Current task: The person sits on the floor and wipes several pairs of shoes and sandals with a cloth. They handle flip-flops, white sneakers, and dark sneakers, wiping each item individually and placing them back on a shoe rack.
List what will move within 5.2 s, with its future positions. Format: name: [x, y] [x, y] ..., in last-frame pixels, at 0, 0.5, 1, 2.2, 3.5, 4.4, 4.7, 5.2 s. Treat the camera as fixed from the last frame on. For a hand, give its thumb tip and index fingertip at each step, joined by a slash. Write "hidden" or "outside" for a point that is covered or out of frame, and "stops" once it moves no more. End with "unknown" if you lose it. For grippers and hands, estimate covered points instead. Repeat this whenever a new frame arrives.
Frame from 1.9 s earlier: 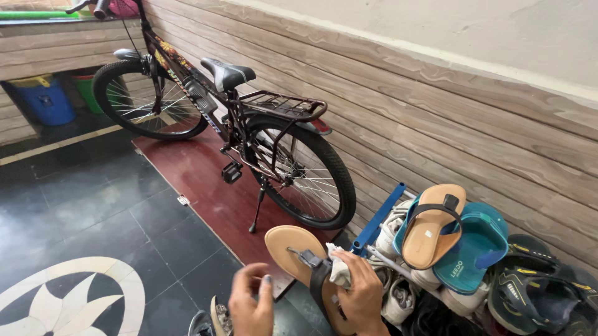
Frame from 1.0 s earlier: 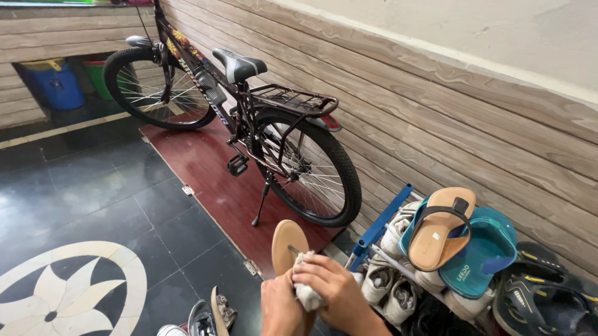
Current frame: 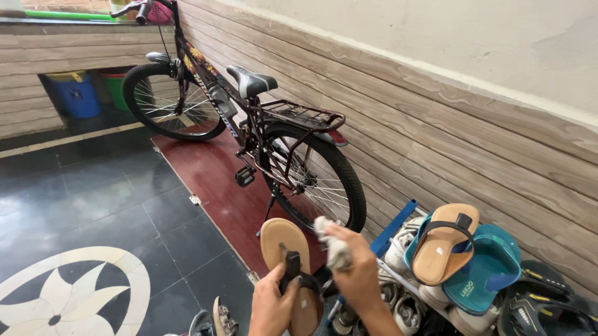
tan flip-flop with black strap: [293, 275] [292, 279] [281, 272] [291, 257] [262, 255] [261, 261] [266, 269] [299, 286]
white and grey checked cloth: [335, 247] [319, 252] [336, 258] [335, 266] [281, 286] [325, 266] [291, 293] [302, 229]
left hand: [298, 279]/[291, 269] [285, 259]/[290, 256] [272, 257]/[282, 249] [278, 258]/[305, 255] [254, 262]/[276, 259] [263, 257]/[241, 245] [267, 267]/[259, 261] [294, 295]/[294, 268]
right hand: [331, 252]/[330, 228] [322, 265]/[319, 232] [337, 272]/[336, 240] [320, 265]/[322, 261] [294, 306]/[283, 270] [334, 278]/[326, 254] [302, 315]/[287, 283] [320, 254]/[306, 219]

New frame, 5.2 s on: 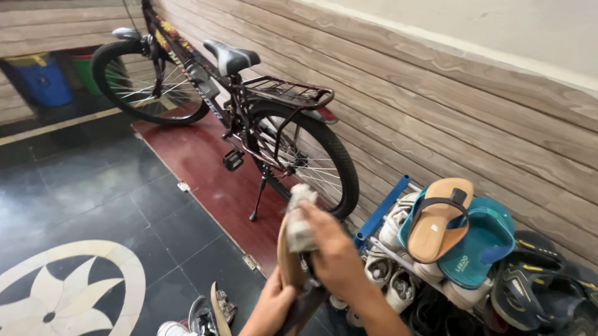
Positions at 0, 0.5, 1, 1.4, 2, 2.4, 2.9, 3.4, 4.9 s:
tan flip-flop with black strap: [297, 275] [303, 276] [320, 281] [291, 255] [306, 245] [269, 236] [311, 265] [260, 235] [485, 235]
white and grey checked cloth: [300, 219] [300, 223] [333, 217] [347, 246] [309, 243] [303, 279] [337, 220] [332, 264] [512, 258]
left hand: [291, 284]/[292, 256] [303, 301]/[307, 272] [312, 295]/[317, 267] [268, 243]/[302, 249] [290, 244]/[316, 243] [241, 228]/[285, 224] [295, 255]/[321, 260] [236, 233]/[286, 232] [423, 258]/[440, 233]
right hand: [319, 246]/[304, 209] [318, 243]/[295, 229] [349, 238]/[328, 210] [362, 258]/[346, 226] [326, 272]/[319, 253] [308, 306]/[297, 301] [342, 242]/[330, 224] [331, 279]/[327, 245] [494, 250]/[526, 248]

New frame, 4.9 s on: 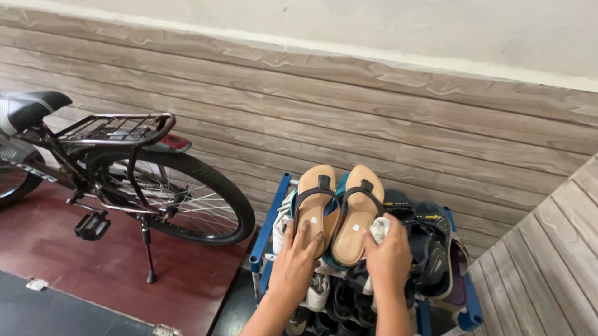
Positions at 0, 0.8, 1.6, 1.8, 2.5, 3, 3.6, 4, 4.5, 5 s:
tan flip-flop with black strap: [357, 215] [359, 234] stops
white and grey checked cloth: [378, 231] [254, 324] outside outside outside outside [261, 328] [278, 295] outside [216, 292]
left hand: [315, 264]/[320, 234] outside outside outside outside outside outside outside/[179, 327] outside/[204, 328] outside
right hand: [364, 230]/[385, 216] [243, 330]/[246, 304] outside outside outside outside outside/[242, 306] [290, 300]/[282, 275] outside [243, 329]/[222, 304]

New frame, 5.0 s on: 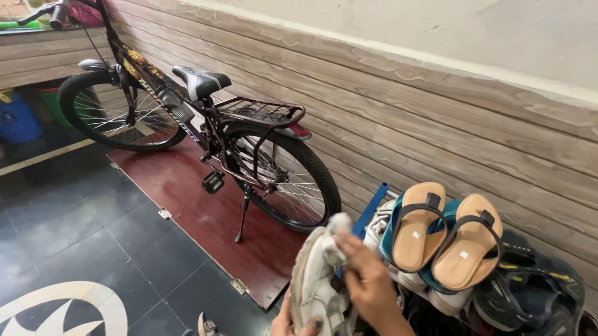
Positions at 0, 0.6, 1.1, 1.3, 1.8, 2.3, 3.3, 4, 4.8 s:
white and grey checked cloth: [336, 238] [297, 262] [338, 223] [299, 232] [296, 229] [316, 304] [309, 287] [312, 272] [277, 253]
white velcro sneaker: [318, 285] [306, 285] [290, 274] [288, 275] [285, 281] [275, 289] [270, 277] [263, 259] [255, 229]
left hand: [314, 317]/[300, 283] [303, 315]/[290, 279] [273, 305]/[276, 279] [264, 301]/[275, 279] [258, 297]/[294, 276] [248, 298]/[284, 276] [240, 287]/[278, 267] [233, 257]/[267, 240] [251, 238]/[251, 230]
right hand: [350, 274]/[339, 248] [314, 294]/[293, 292] [357, 243]/[338, 219] [329, 259]/[304, 241] [310, 244]/[293, 219] [320, 320]/[310, 289] [309, 307]/[305, 275] [313, 280]/[305, 258] [280, 272]/[268, 248]

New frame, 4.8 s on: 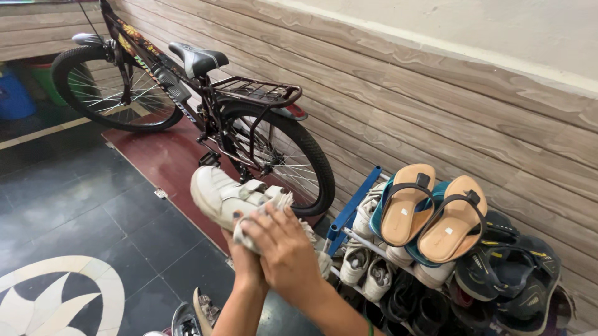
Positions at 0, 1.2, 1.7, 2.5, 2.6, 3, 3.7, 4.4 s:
white and grey checked cloth: [257, 227] [326, 217] [248, 254] [336, 181] [328, 184] [296, 240] [278, 243] [201, 262]
white velcro sneaker: [238, 205] [262, 246] [262, 237] [274, 253] [274, 254] [255, 256] [245, 250] [218, 227]
left hand: [233, 214]/[234, 207] [242, 242]/[243, 233] [252, 253]/[257, 237] [241, 258]/[268, 250] [244, 256]/[271, 247] [225, 257]/[263, 245] [210, 251]/[246, 236] [215, 266]/[211, 245]
right hand: [260, 245]/[248, 222] [331, 226]/[328, 206] [263, 266]/[245, 253] [341, 168]/[335, 162] [335, 173]/[330, 170] [299, 237]/[278, 220] [276, 251]/[263, 231] [201, 294]/[188, 281]

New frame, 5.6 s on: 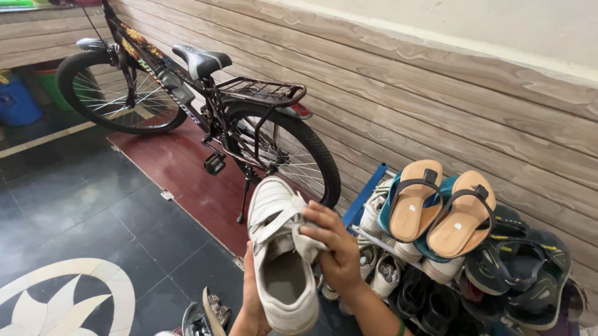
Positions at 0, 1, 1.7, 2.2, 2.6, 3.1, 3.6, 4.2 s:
white and grey checked cloth: [306, 238] [310, 270] [306, 261] [323, 246] [292, 209] [329, 236] [351, 262] [455, 271]
white velcro sneaker: [282, 250] [268, 249] [272, 256] [270, 249] [285, 263] [285, 250] [312, 226] [414, 221]
left hand: [250, 242]/[295, 236] [241, 249]/[267, 243] [269, 269]/[247, 250] [261, 278]/[241, 242] [272, 296]/[259, 251] [273, 278]/[256, 239] [304, 254]/[282, 218] [400, 253]/[382, 204]
right hand: [320, 242]/[304, 228] [296, 276]/[291, 249] [299, 267]/[300, 248] [335, 244]/[328, 224] [305, 238]/[283, 220] [328, 237]/[319, 219] [350, 269]/[348, 245] [430, 268]/[446, 245]

